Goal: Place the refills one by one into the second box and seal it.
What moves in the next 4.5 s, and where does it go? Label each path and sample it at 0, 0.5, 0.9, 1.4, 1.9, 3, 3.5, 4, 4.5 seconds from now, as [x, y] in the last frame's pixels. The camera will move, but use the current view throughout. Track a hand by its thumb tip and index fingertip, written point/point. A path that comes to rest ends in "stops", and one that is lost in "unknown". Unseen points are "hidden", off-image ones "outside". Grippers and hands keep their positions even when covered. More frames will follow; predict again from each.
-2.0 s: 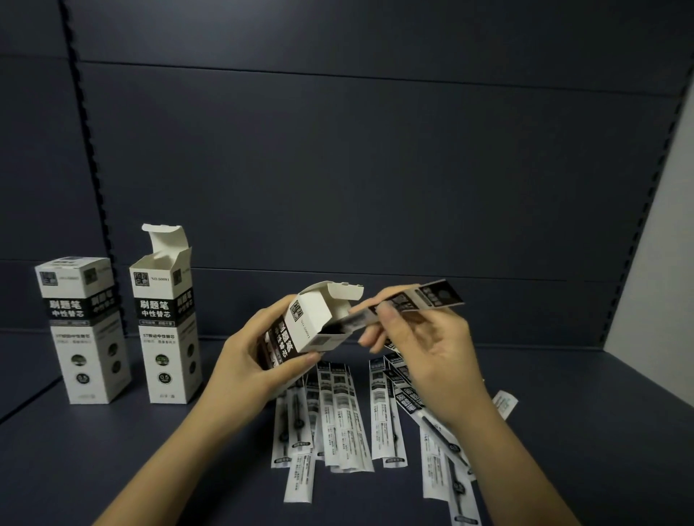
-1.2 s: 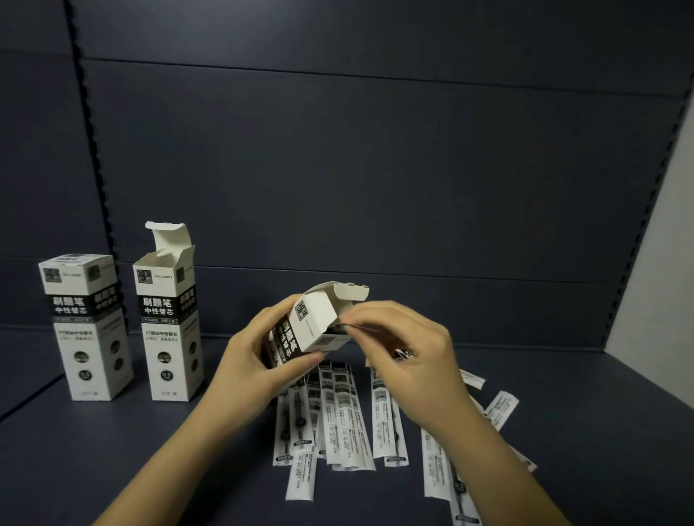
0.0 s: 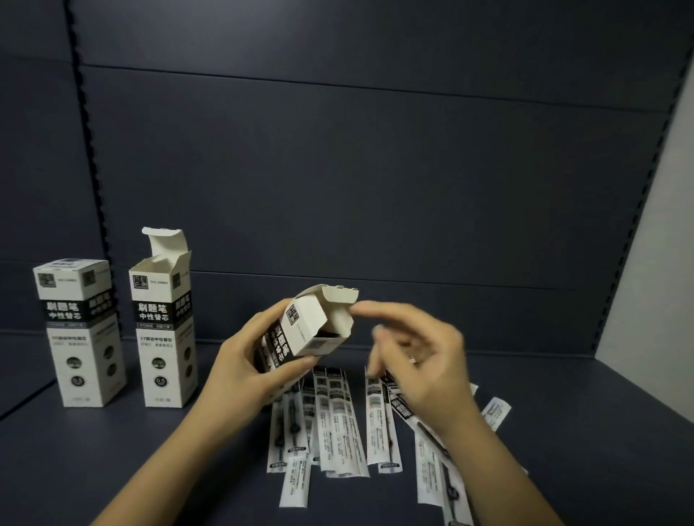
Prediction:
packaged pen refill: hidden hidden [417, 382] [395, 358] [378, 319] [399, 301] [377, 314] [358, 336] [336, 340]
right hand: [375, 329]/[356, 308] [402, 365]/[402, 373] [409, 392]/[423, 379] [384, 352]/[388, 356] [365, 347]/[362, 328] [403, 290]/[380, 304] [359, 326]/[362, 316] [349, 333]/[330, 330] [336, 343]/[328, 338]

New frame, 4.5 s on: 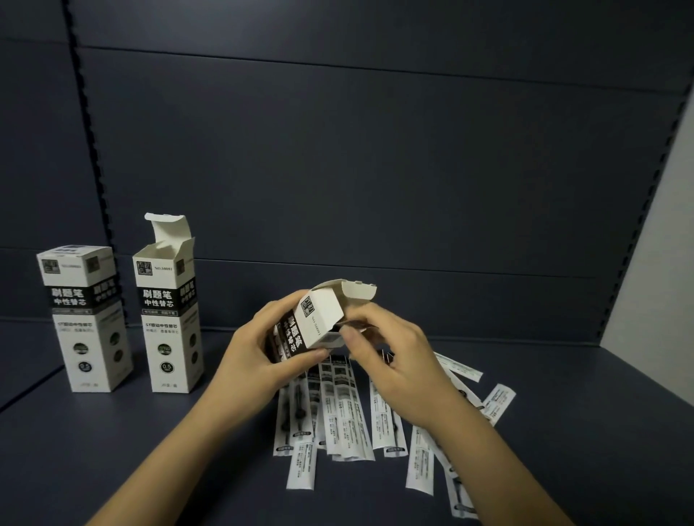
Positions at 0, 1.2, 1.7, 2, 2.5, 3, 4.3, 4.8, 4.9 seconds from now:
packaged pen refill: hidden hidden [426, 408] [422, 377] [422, 360] [390, 311] [345, 313] hidden hidden
left hand: [325, 360]/[319, 293] [317, 352]/[306, 287] [319, 352]/[308, 288] [318, 353]/[307, 288] [318, 353]/[307, 289] [320, 353]/[311, 287] stops
right hand: [342, 328]/[334, 324] [402, 362]/[409, 368] [408, 396]/[418, 379] [402, 350]/[421, 356] [400, 314]/[399, 335] [400, 312]/[397, 290] [362, 310]/[355, 293] [347, 353]/[330, 326] [346, 353]/[327, 328]

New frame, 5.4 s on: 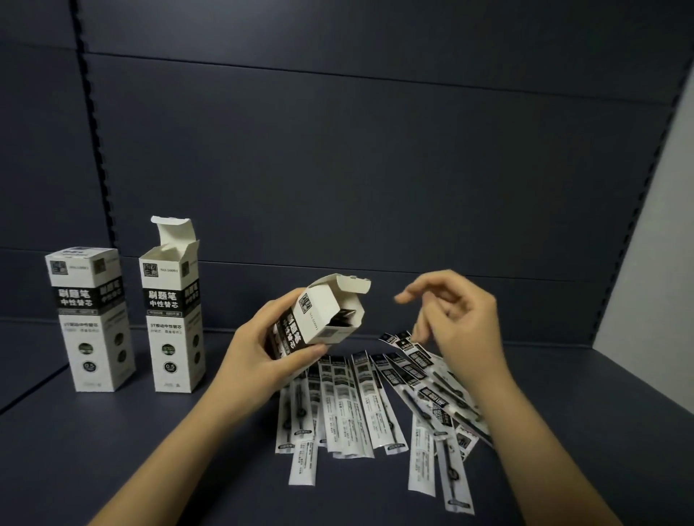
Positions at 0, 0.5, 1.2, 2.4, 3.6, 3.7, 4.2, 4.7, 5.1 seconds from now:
packaged pen refill: [450, 396] [454, 407] [446, 347] [409, 251] [343, 314] hidden hidden hidden hidden
packaged pen refill: [411, 398] [411, 398] [411, 398] [411, 398] [411, 398] [411, 398] [411, 398] [414, 403] [402, 328]
right hand: [424, 298]/[409, 296] [419, 388]/[427, 371] [418, 337]/[410, 328] [397, 259]/[388, 265] [335, 317]/[328, 329] [337, 318]/[332, 338] [398, 293]/[387, 285] [397, 408]/[403, 382] [393, 344]/[399, 349]

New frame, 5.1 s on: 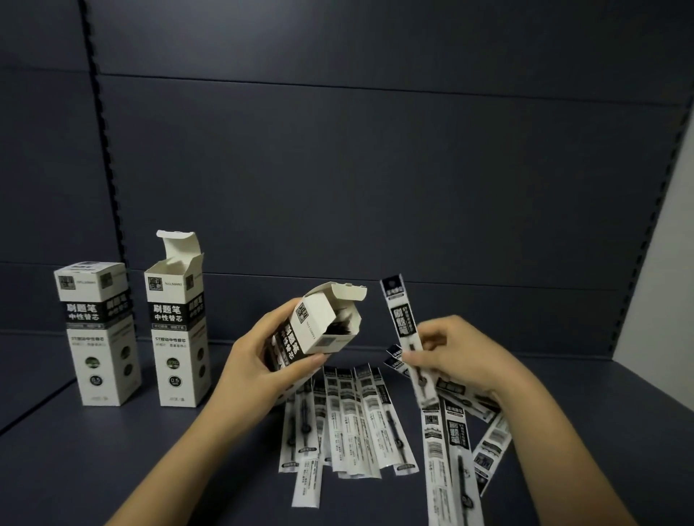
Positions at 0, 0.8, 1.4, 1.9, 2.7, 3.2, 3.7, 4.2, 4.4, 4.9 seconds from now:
packaged pen refill: [409, 342] [435, 286] [407, 297] [380, 312] [358, 324] hidden hidden hidden hidden hidden
packaged pen refill: hidden hidden hidden hidden hidden hidden [471, 388] [466, 377] [433, 333] [424, 290]
left hand: [323, 366]/[312, 302] [330, 368]/[323, 305] stops
right hand: [400, 357]/[406, 363] [402, 298]/[387, 296] [397, 298]/[377, 315] [366, 320]/[373, 309] [349, 336]/[344, 330] [363, 340]/[340, 321] [447, 385]/[447, 378] [451, 377]/[448, 373] [421, 335]/[419, 334] [415, 292]/[402, 287]

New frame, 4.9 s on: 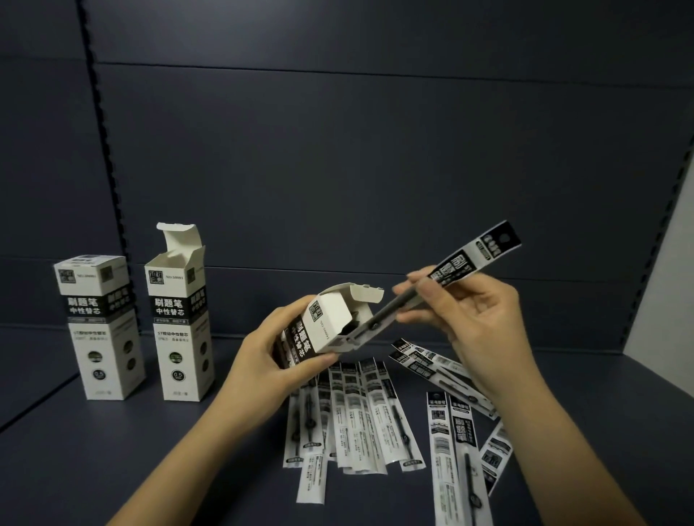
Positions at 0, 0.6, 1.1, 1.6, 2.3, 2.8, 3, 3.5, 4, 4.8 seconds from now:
white and black refill box: [321, 329] [324, 331] [324, 330] [324, 331] [325, 333] [326, 335] [316, 329] [336, 324] [405, 366] [423, 384]
packaged pen refill: [432, 282] [422, 288] [392, 306] [384, 316] [364, 324] hidden hidden hidden hidden hidden
left hand: [335, 363]/[326, 297] [336, 365]/[331, 300] [335, 365]/[330, 301] [336, 366]/[329, 302] [338, 369]/[331, 304] [340, 367]/[332, 303] [339, 353]/[323, 291] [355, 336]/[320, 257] [417, 349]/[390, 285] [439, 341]/[410, 283]
right hand: [423, 284]/[408, 279] [401, 301]/[413, 276] [387, 301]/[369, 313] [365, 325]/[363, 318] [363, 330]/[353, 324] [364, 346]/[334, 350] [380, 328]/[346, 295] [406, 309]/[383, 277] [432, 283]/[416, 287] [455, 278]/[443, 279]

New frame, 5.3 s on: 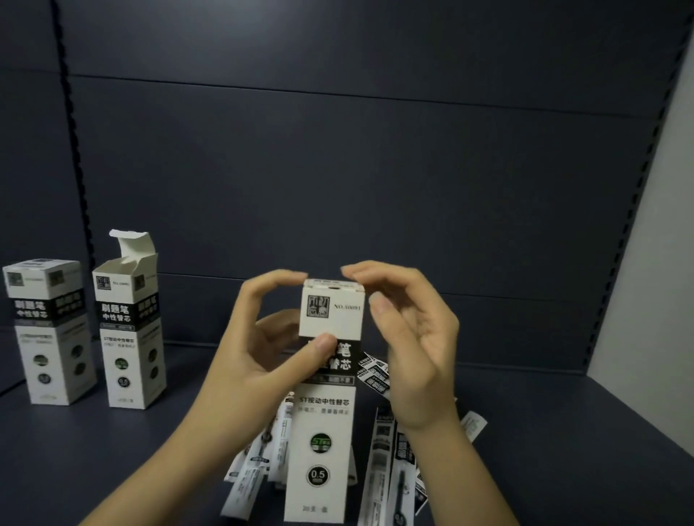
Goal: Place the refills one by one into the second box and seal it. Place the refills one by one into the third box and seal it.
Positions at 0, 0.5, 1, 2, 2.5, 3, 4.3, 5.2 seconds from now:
white and black refill box: [324, 393] [206, 407] [96, 374] [10, 281] [31, 309] [65, 331] [80, 345] [80, 345]
white and black refill box: [130, 333] [130, 333] [130, 333] [130, 333] [130, 333] [130, 333] [130, 343] [252, 384]
left hand: [339, 343]/[312, 282] [210, 352]/[196, 280] [88, 322]/[93, 252] [16, 246]/[20, 193] [32, 271]/[60, 225] [65, 300]/[100, 253] [123, 302]/[85, 246] [265, 318]/[262, 265]
right hand: [374, 294]/[357, 280] [309, 301]/[288, 301] [193, 318]/[175, 316] [165, 345]/[157, 352] [181, 372]/[177, 376] [170, 376]/[170, 376] [204, 417]/[206, 414] [359, 446]/[361, 442]

